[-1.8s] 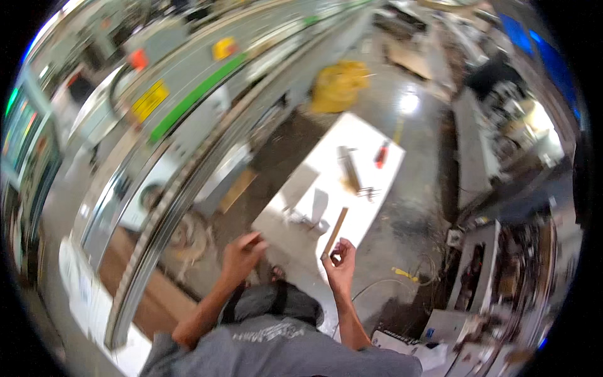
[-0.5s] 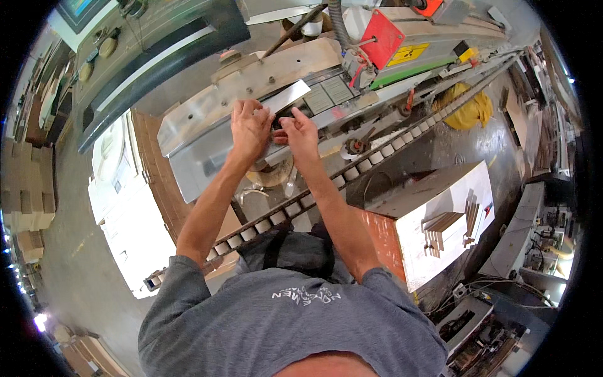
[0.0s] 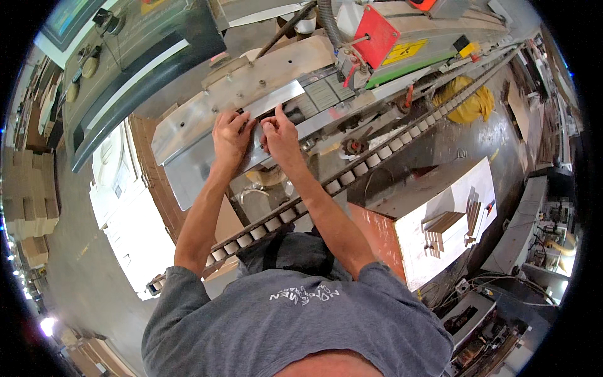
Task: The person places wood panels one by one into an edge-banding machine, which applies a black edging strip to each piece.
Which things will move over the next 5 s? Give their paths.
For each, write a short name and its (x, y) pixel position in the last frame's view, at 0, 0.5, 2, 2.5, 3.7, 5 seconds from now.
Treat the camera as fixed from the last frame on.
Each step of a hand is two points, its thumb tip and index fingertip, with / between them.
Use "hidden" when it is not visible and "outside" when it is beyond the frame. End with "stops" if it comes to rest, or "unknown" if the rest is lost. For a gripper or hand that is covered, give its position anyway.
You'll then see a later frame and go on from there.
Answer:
narrow white wood panel: (273, 100) (298, 87) hidden hidden hidden hidden
narrow white wood panel: (455, 233) (455, 233) (455, 233) (450, 239) (275, 109) (306, 85)
left hand: (252, 121)/(249, 114) (279, 105)/(276, 105) (356, 207)/(354, 205) (385, 210)/(381, 207) (265, 127)/(259, 110) (287, 103)/(286, 101)
right hand: (267, 124)/(269, 112) (290, 106)/(291, 97) (441, 264)/(444, 260) (440, 261)/(437, 258) (283, 151)/(288, 131) (297, 102)/(298, 100)

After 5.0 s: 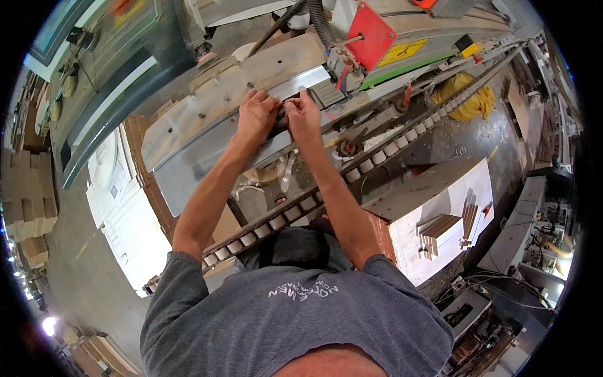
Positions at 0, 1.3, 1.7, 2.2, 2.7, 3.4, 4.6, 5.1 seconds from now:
narrow white wood panel: (450, 236) (450, 236) (442, 238) (436, 233) (284, 140) (267, 101) (291, 87) (313, 75)
left hand: (278, 105)/(277, 103) (340, 205)/(338, 202) (360, 208)/(359, 204) (379, 218)/(384, 201) (278, 163)/(265, 139) (253, 120)/(249, 111) (274, 106)/(271, 104) (316, 85)/(303, 83)
right hand: (288, 103)/(290, 101) (431, 264)/(435, 263) (425, 252)/(420, 252) (409, 239)/(409, 237) (285, 190)/(288, 173) (262, 123)/(261, 121) (286, 104)/(288, 98) (310, 107)/(317, 91)

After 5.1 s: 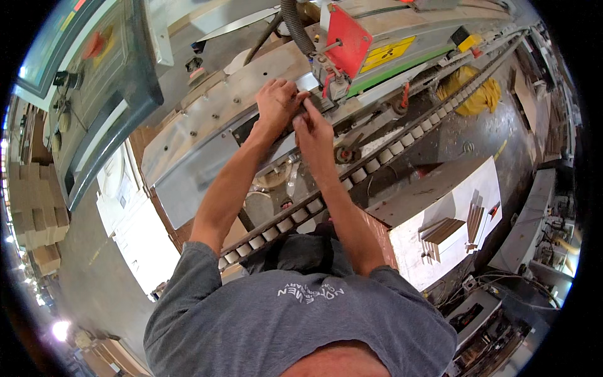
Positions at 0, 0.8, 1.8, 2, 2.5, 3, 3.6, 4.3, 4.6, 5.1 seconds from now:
narrow white wood panel: (452, 239) (452, 239) (412, 217) (347, 182) (262, 126) (267, 105) (262, 110) (293, 91) (309, 80) hidden
left hand: (305, 95)/(292, 95) (325, 175)/(322, 173) (379, 225)/(384, 206) (347, 212)/(346, 194) (255, 148)/(248, 129) (256, 126)/(252, 119) (240, 135)/(235, 131) (282, 107)/(276, 109) (311, 90)/(301, 92) (254, 145)/(249, 149)
right hand: (298, 120)/(306, 102) (440, 270)/(444, 266) (392, 235)/(391, 235) (331, 216)/(335, 209) (274, 175)/(278, 157) (261, 133)/(266, 118) (257, 131)/(258, 133) (293, 105)/(304, 90) (305, 132)/(311, 111) (381, 223)/(388, 210)

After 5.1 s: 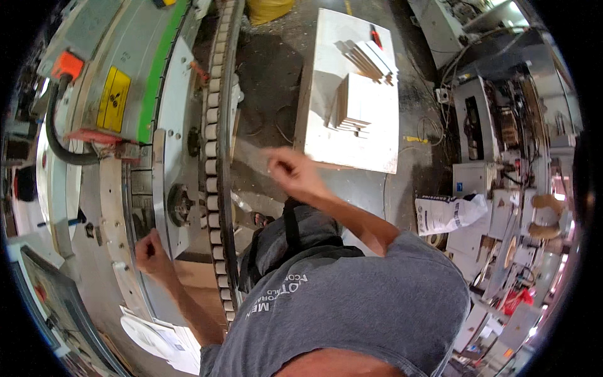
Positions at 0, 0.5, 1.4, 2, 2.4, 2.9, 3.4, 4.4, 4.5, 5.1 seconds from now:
narrow white wood panel: (359, 97) (359, 101) (206, 177) (136, 205) (138, 208) (134, 203) (135, 174) hidden hidden hidden
narrow white wood panel: hidden hidden hidden hidden hidden hidden hidden (363, 96) (363, 96) (377, 109)
left hand: (151, 230)/(153, 236) (245, 188)/(238, 192) (219, 197)/(197, 191) (143, 216)/(136, 216) (146, 235)/(139, 235) (142, 229)/(140, 229) (141, 193)/(139, 194) (188, 205)/(185, 207) (193, 202)/(190, 204) (240, 192)/(234, 192)
right hand: (272, 166)/(264, 152) (367, 114)/(372, 115) (220, 205)/(218, 194) (151, 218)/(145, 211) (149, 222)/(147, 209) (146, 215)/(146, 209) (143, 182)/(140, 165) (371, 141)/(378, 132) (371, 142)/(380, 133) (370, 132)/(376, 125)

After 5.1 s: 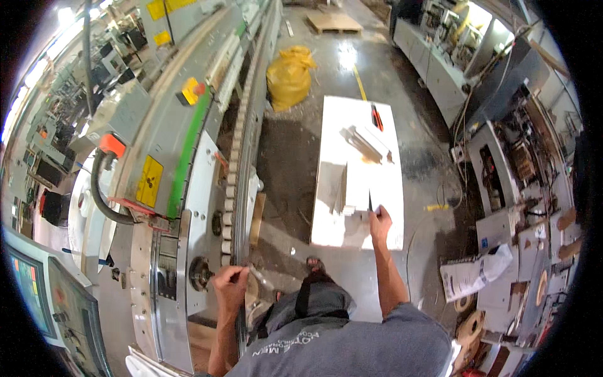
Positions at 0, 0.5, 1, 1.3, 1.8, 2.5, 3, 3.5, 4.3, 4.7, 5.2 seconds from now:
narrow white wood panel: (376, 189) (280, 233) (183, 279) (160, 279) (158, 277) (162, 250) (161, 240) hidden hidden hidden hidden
narrow white wood panel: hidden hidden hidden hidden hidden hidden hidden (356, 185) (356, 185) (387, 196) (250, 248)
left hand: (244, 271)/(240, 270) (250, 268)/(236, 249) (188, 299)/(174, 287) (167, 290)/(156, 285) (164, 295)/(158, 294) (164, 269)/(164, 274) (165, 244)/(162, 251) (154, 253)/(152, 260) (249, 274)/(245, 274) (259, 269)/(255, 269) (240, 276)/(227, 257)
right hand: (371, 213)/(378, 205) (316, 242)/(303, 227) (209, 271)/(196, 259) (179, 293)/(172, 281) (167, 288)/(170, 287) (167, 261)/(169, 259) (170, 253)/(167, 244) (211, 269)/(204, 258) (361, 225)/(382, 209) (383, 214)/(383, 212) (300, 249)/(286, 233)

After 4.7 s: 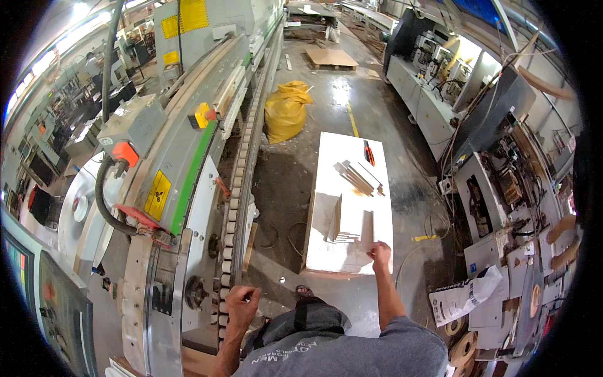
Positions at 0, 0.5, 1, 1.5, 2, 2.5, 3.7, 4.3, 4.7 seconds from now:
narrow white wood panel: (380, 227) (257, 268) (155, 297) (147, 287) (150, 281) (154, 260) hidden hidden hidden
narrow white wood panel: hidden hidden (337, 221) (337, 221) (337, 221) (337, 221) (350, 213) (327, 232) (193, 277)
left hand: (259, 291)/(254, 291) (244, 295)/(233, 276) (170, 309)/(159, 300) (159, 300)/(153, 296) (158, 301)/(156, 299) (164, 268)/(160, 271) (252, 297)/(251, 296) (262, 291)/(251, 274) (203, 305)/(187, 292)
right hand: (375, 245)/(376, 243) (300, 273)/(287, 258) (191, 286)/(182, 276) (165, 298)/(166, 297) (166, 292)/(167, 289) (167, 266)/(165, 256) (358, 224)/(365, 225) (319, 252)/(321, 252) (203, 294)/(203, 294)

